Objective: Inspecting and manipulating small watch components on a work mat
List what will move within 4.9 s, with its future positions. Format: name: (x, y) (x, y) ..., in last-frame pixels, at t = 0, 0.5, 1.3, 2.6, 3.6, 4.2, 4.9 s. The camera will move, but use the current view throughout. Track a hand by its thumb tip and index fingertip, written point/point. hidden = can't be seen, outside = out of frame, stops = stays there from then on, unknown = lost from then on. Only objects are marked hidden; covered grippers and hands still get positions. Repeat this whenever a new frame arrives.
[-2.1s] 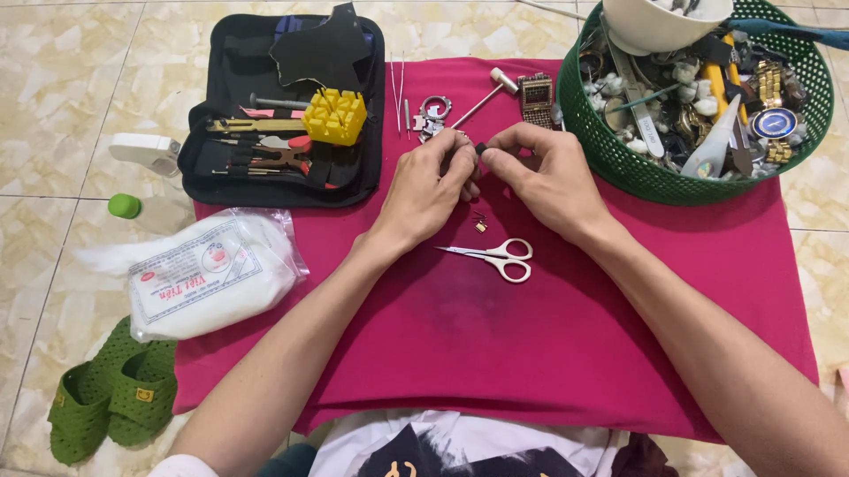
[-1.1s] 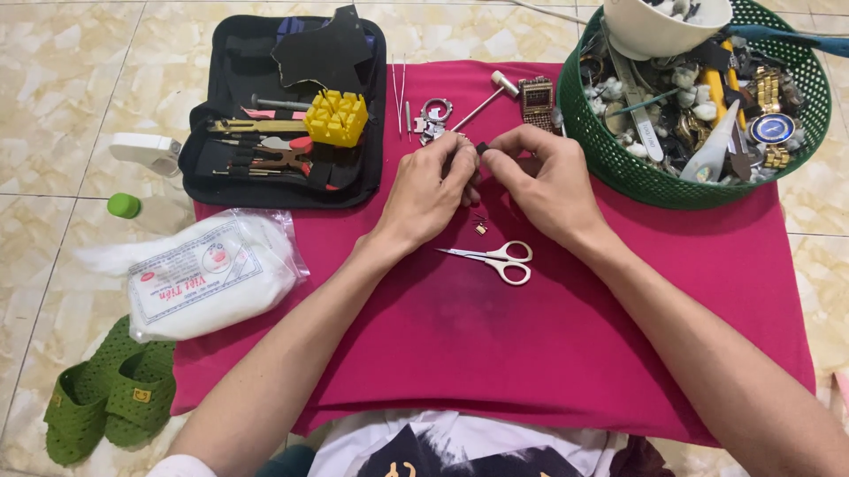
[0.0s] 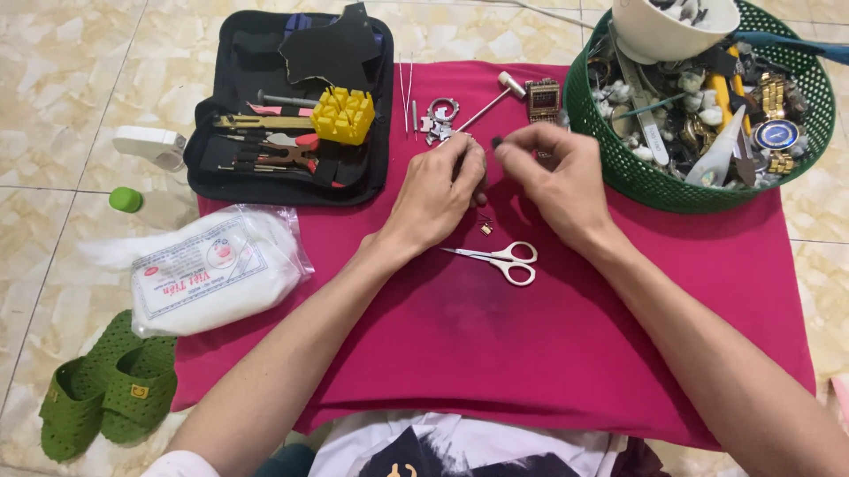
small black sandpaper piece: (496, 142) (506, 137) (516, 133) (535, 121) (495, 144) stops
left hand: (480, 148)/(487, 171) (478, 149)/(475, 147) (467, 149)/(470, 143) (486, 215)/(492, 199) (480, 149)/(490, 141) (481, 149)/(490, 151) (481, 153)/(490, 160)
right hand: (503, 149)/(499, 142) (514, 142)/(511, 138) (524, 141)/(519, 139) (536, 131)/(535, 128) (504, 153)/(502, 143) (506, 150)/(503, 142) (500, 155)/(495, 147)

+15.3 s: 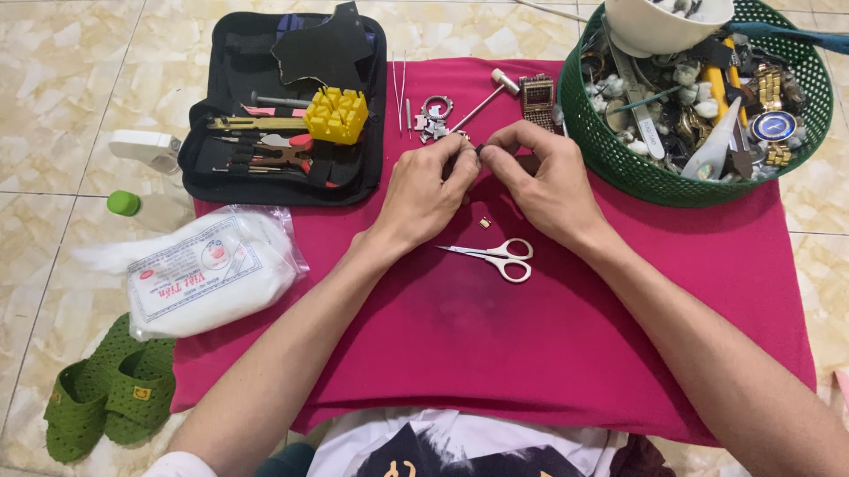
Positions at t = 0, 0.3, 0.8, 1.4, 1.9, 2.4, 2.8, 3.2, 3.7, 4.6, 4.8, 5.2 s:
left hand: (475, 155)/(475, 169) (474, 154)/(474, 169) (473, 151)/(475, 171) (474, 153)/(473, 170) (479, 154)/(480, 160) (470, 146)/(475, 144) (474, 148)/(482, 143) (471, 149)/(485, 136) (468, 151)/(458, 130) (470, 157)/(455, 150) (470, 158)/(451, 152) (470, 152)/(448, 158)

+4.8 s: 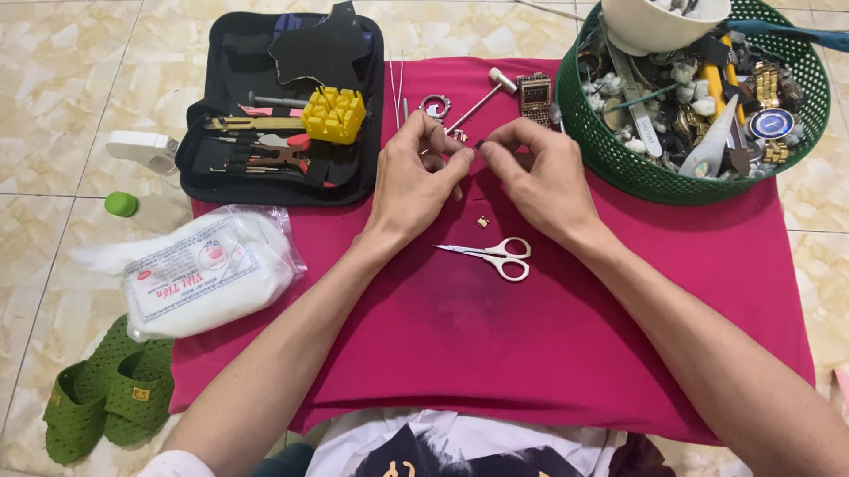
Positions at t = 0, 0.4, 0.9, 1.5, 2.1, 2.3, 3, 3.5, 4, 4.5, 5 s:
small black sandpaper piece: (480, 146) (479, 146) (490, 132) (487, 137) (480, 143) (478, 147) (494, 132) (512, 126) (499, 131) (493, 136) (491, 138)
left hand: (467, 158)/(448, 152) (467, 152)/(444, 158) (468, 154)/(446, 162) (464, 157)/(436, 162) (467, 156)/(439, 161) (468, 158)/(440, 163) (450, 154)/(434, 152) (493, 206)/(499, 188) (486, 196)/(478, 194) (483, 192)/(478, 187) (483, 192)/(478, 185)
right hand: (488, 147)/(482, 142) (491, 147)/(484, 143) (497, 136)/(495, 135) (497, 139)/(494, 138) (490, 144)/(485, 142) (486, 149)/(483, 145) (504, 131)/(500, 134) (525, 125)/(519, 128) (507, 131)/(506, 142) (503, 136)/(500, 139) (500, 136)/(498, 137)

